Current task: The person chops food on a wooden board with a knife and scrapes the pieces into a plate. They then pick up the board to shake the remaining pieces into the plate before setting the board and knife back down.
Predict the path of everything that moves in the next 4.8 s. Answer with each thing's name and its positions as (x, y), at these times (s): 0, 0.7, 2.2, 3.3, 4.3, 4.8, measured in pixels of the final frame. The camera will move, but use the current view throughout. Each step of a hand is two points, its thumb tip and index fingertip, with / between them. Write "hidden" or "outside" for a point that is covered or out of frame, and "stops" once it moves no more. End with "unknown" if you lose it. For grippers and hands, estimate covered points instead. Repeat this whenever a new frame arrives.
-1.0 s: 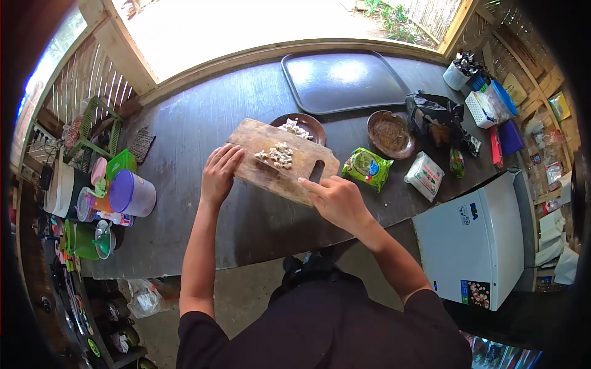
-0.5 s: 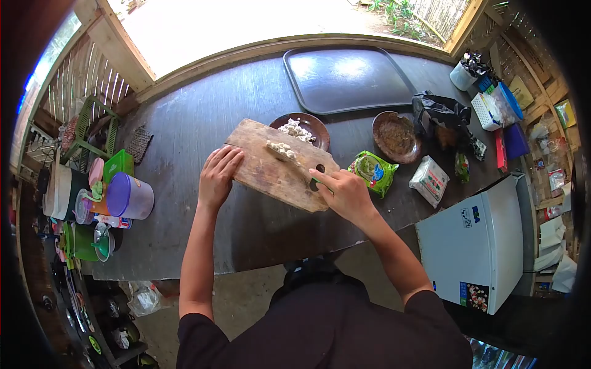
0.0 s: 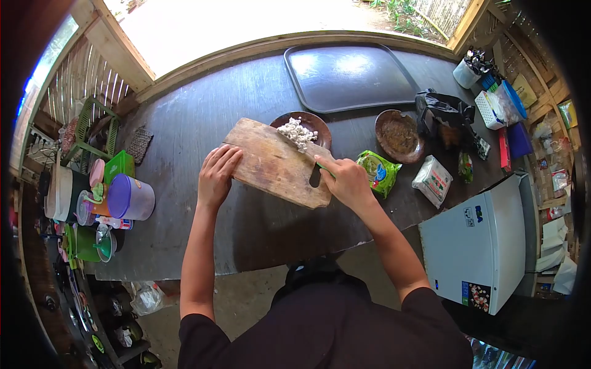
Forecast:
wooden cutting board: (279, 163) (277, 162) (275, 162) (279, 179) (286, 204) (285, 207)
green-handled knife: (307, 154) (309, 156) (324, 171) (334, 172) (307, 205) (301, 203)
left hand: (231, 163)/(239, 151) (227, 162)/(235, 149) (225, 171)/(233, 156) (233, 194)/(238, 181) (240, 242)/(248, 222) (247, 232)/(247, 217)
right hand: (322, 172)/(316, 157) (326, 177)/(319, 162) (338, 181)/(326, 169) (332, 179)/(330, 161) (319, 227)/(311, 215) (315, 223)/(302, 215)

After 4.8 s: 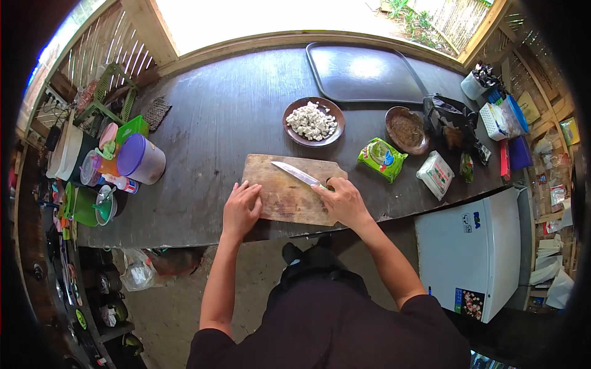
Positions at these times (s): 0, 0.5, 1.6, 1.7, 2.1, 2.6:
wooden cutting board: (293, 189) (294, 195) (294, 195) (294, 195) (296, 193) (298, 176)
green-handled knife: (311, 182) (310, 180) (310, 180) (310, 180) (310, 180) (317, 163)
brown plate of chopped white food: (313, 122) (313, 122) (253, 119) stops
left hand: (257, 200)/(259, 186) (285, 154)/(281, 139) (240, 145)/(233, 137) (246, 149)/(239, 138) (283, 222)/(282, 196) (297, 206)/(290, 184)
right hand: (325, 198)/(314, 187) (323, 159)/(331, 139) (275, 130)/(283, 114) (278, 138)/(286, 119) (324, 199)/(321, 183) (333, 179)/(328, 168)

